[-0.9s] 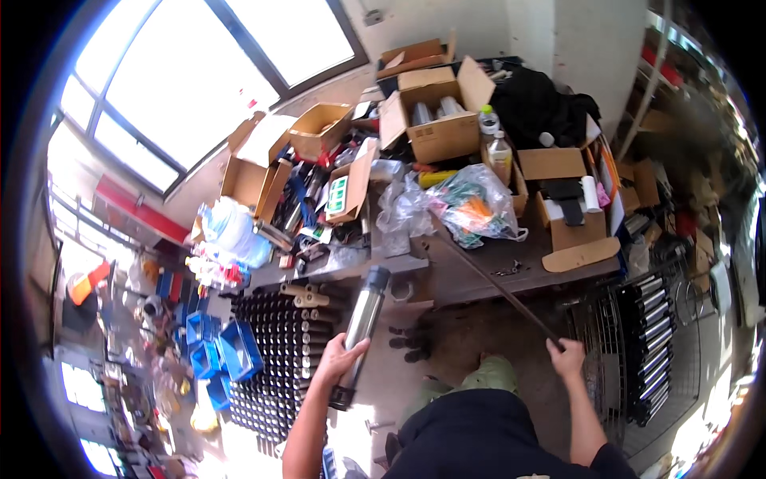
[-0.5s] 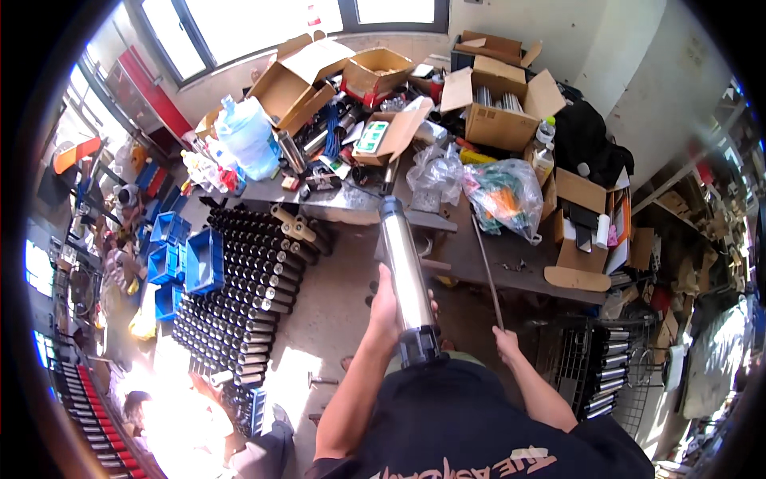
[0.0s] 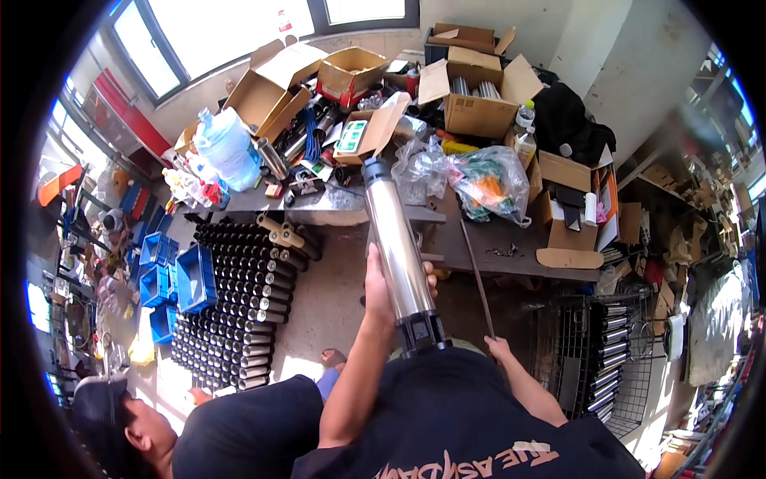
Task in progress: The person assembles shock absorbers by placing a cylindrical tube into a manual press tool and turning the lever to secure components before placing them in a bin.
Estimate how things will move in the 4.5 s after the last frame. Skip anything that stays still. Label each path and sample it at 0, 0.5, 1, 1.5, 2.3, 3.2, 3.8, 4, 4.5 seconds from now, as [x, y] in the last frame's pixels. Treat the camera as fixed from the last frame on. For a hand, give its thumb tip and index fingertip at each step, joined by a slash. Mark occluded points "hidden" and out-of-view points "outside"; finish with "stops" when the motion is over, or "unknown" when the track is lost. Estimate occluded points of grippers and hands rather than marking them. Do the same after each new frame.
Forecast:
steel cylinder with black end caps: [399, 251] [403, 265] [389, 204] [388, 204] [409, 202] [407, 211] [396, 215] [392, 220] [371, 202]
long dark metal rod: [476, 275] [488, 287] [476, 222] [399, 156] [412, 146] [412, 170] [411, 177] [409, 182] [418, 159]
left hand: [370, 246]/[416, 249] [384, 261]/[416, 261] [374, 199]/[394, 202] [324, 204]/[310, 198] [343, 206]/[328, 205] [331, 221]/[324, 226] [310, 186]/[305, 197] [307, 194]/[304, 206] [355, 206]/[372, 199]
right hand: [483, 336]/[485, 343] [499, 350]/[501, 366] [541, 252]/[552, 257] [469, 133]/[467, 128] [460, 121]/[461, 117] [471, 140]/[476, 140] [494, 159]/[500, 161] [492, 158]/[500, 162] [495, 123]/[503, 125]

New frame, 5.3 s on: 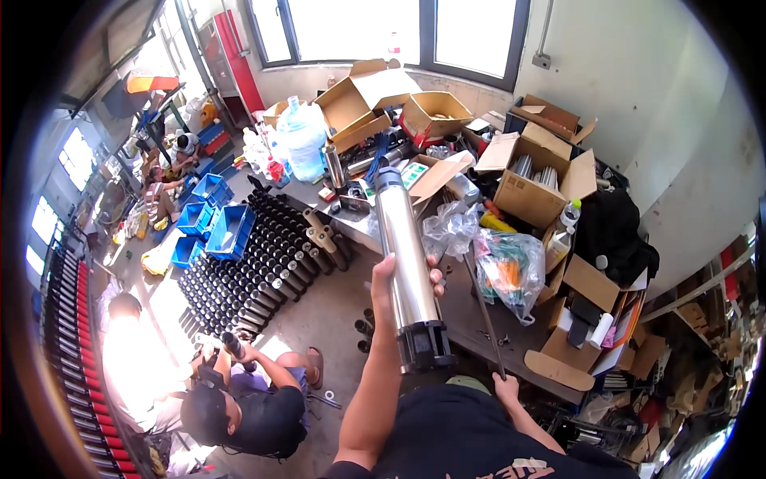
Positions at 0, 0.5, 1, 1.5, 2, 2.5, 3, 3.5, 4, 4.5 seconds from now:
steel cylinder with black end caps: [406, 263] [396, 287] [399, 323] [382, 245] [384, 253] [388, 250] [388, 249] [378, 258] [406, 268] [399, 269]
long dark metal rod: [486, 316] [474, 332] [476, 326] [477, 257] [461, 204] [445, 210] [452, 207] [441, 215] [469, 284] [471, 302]
left hand: [383, 251]/[422, 245] [377, 270]/[411, 266] [384, 313]/[413, 309] [374, 245]/[389, 246] [378, 245]/[393, 252] [380, 253]/[394, 251] [380, 251]/[399, 259] [370, 255]/[384, 253] [399, 267]/[415, 250] [380, 278]/[418, 258]
right hand: [494, 370]/[498, 380] [488, 383]/[491, 391] [504, 380]/[510, 391] [534, 292]/[539, 295] [532, 182]/[539, 182] [497, 183]/[506, 189] [501, 182]/[509, 187] [500, 189]/[504, 191] [491, 340]/[498, 352] [462, 347]/[466, 354]

